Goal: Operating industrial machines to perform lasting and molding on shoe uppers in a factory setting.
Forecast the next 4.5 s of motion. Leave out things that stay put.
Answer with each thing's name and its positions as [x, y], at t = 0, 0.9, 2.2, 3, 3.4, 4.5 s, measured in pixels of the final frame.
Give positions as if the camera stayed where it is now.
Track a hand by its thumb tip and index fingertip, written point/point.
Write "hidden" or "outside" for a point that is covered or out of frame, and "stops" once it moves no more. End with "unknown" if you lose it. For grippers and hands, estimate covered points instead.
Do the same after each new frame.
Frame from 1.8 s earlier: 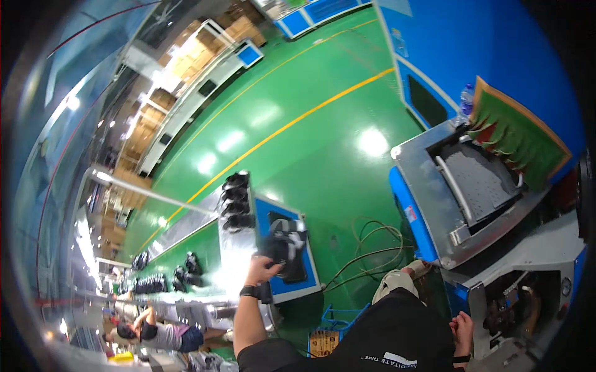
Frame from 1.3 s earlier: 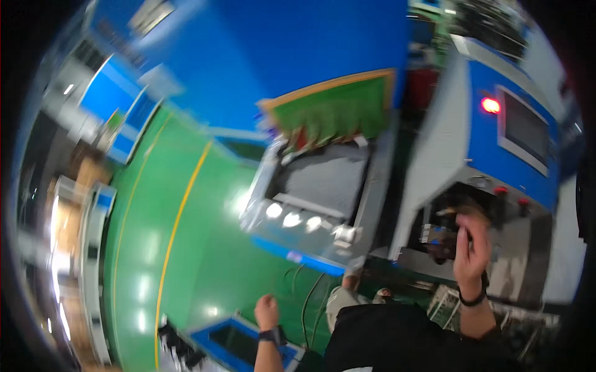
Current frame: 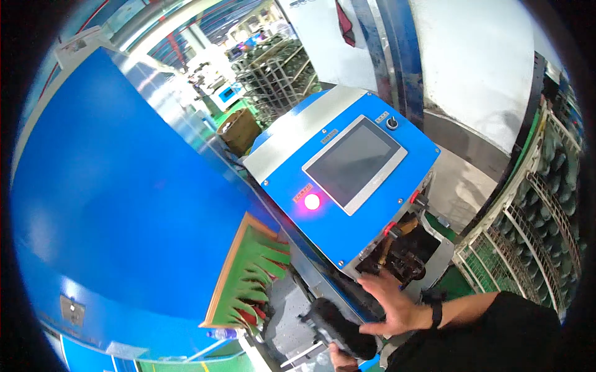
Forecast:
black sneaker with white stripe: [341, 330] [452, 265] [447, 301] [441, 313] [426, 329] hidden
green plastic shoe last: hidden [428, 269] [420, 259] [524, 290] hidden hidden
left hand: [332, 340]/[338, 324] [431, 306]/[428, 313] [418, 294]/[437, 295] [445, 312]/[431, 311] [416, 340]/[408, 334] [291, 326]/[289, 321]
right hand: [362, 322]/[366, 281] [453, 265]/[442, 236] [450, 313]/[446, 284] [525, 291]/[522, 289] [521, 275]/[517, 275] [337, 267]/[329, 256]

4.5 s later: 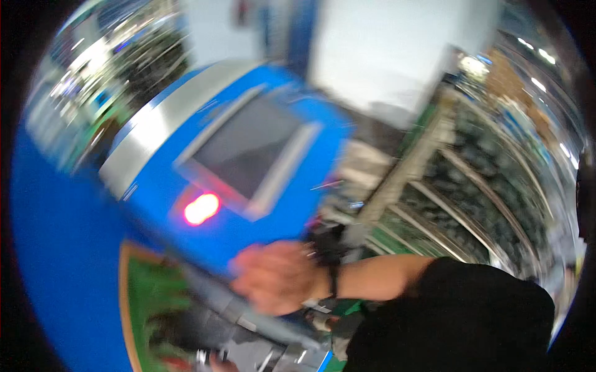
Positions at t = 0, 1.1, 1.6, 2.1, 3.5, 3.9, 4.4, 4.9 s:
black sneaker with white stripe: [182, 337] [368, 247] [328, 245] [314, 257] hidden [376, 274] [399, 264] [353, 308]
green plastic shoe last: hidden [341, 259] hidden hidden [340, 248] [392, 237] [448, 253] hidden
left hand: [224, 366]/[218, 362] [382, 290]/[387, 300] [332, 288]/[339, 289] [332, 313]/[335, 310] [343, 256]/[330, 258] [374, 232]/[362, 233] [402, 250]/[383, 261] [410, 241]/[404, 234]
right hand: [252, 301]/[239, 292] [368, 244]/[347, 225] [328, 253]/[306, 231] [316, 266]/[306, 243] [346, 272]/[337, 273] [410, 248]/[390, 239] [451, 254]/[446, 254] [436, 239]/[435, 240]

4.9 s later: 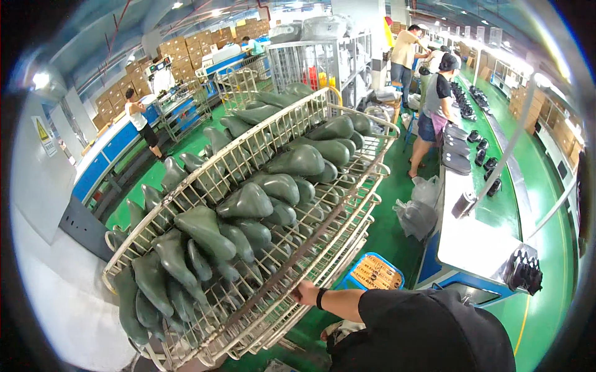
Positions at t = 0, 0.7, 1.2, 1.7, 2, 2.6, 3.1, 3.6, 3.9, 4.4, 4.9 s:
black sneaker with white stripe: hidden outside outside [489, 342] [525, 248] hidden hidden hidden hidden hidden hidden
black sneaker with white stripe: outside outside outside [467, 348] [514, 251] hidden hidden hidden hidden hidden hidden
left hand: [285, 341]/[277, 338] outside outside [465, 327]/[471, 321] [511, 242]/[513, 231] outside outside outside outside outside outside
right hand: [294, 284]/[295, 289] outside outside outside outside unknown

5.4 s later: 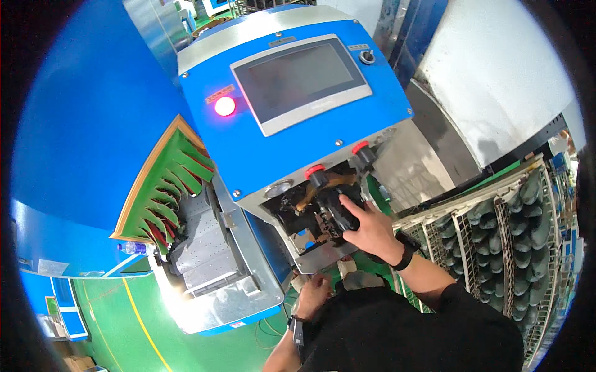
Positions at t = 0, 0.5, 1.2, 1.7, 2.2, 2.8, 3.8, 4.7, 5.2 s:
black sneaker with white stripe: [343, 210] [344, 222] [383, 258] [354, 215] [340, 211] [333, 245] [350, 291] [204, 301] [208, 300]
green plastic shoe last: hidden hidden [354, 247] hidden hidden hidden [434, 312] hidden hidden
left hand: [328, 278]/[328, 281] [320, 261]/[323, 266] [357, 276]/[356, 265] [317, 284]/[318, 283] [312, 273]/[312, 273] [313, 266]/[322, 266] [332, 297]/[330, 292] [226, 319]/[217, 318] [187, 252]/[174, 252]
right hand: [350, 231]/[345, 195] [349, 237]/[350, 201] [384, 253]/[379, 230] [351, 227]/[353, 186] [340, 216]/[339, 182] [335, 256]/[333, 233] [434, 324]/[431, 320] [358, 227]/[355, 218] [263, 192]/[266, 156]

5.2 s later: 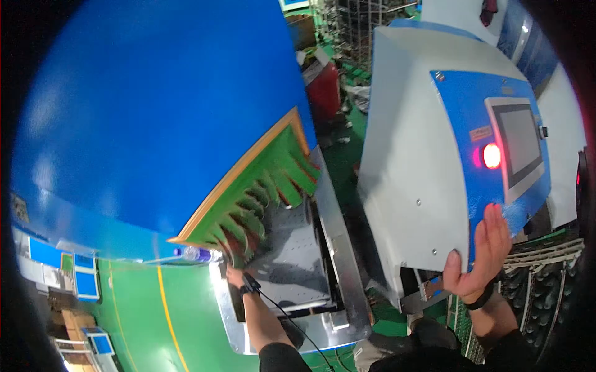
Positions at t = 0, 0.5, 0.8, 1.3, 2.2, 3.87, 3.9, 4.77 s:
black sneaker with white stripe: [292, 333] [292, 333] [292, 333] [292, 333] [292, 333] [292, 333] [292, 333] [262, 361]
black sneaker with white stripe: hidden [331, 303] [440, 326] [501, 315] [464, 263] [461, 340] [458, 341] [279, 352]
green plastic shoe last: hidden [301, 276] [397, 321] [474, 294] hidden hidden hidden hidden
left hand: [250, 267]/[233, 264] [321, 332]/[339, 322] [407, 349]/[407, 337] [473, 345]/[466, 351] [423, 294]/[425, 300] [451, 344]/[438, 338] [449, 346]/[435, 338] [292, 361]/[285, 363]
right hand: [458, 255]/[482, 220] [426, 321]/[457, 296] [445, 321]/[430, 301] [496, 304]/[486, 297] [452, 263]/[465, 232] outside outside [454, 300]/[450, 296]

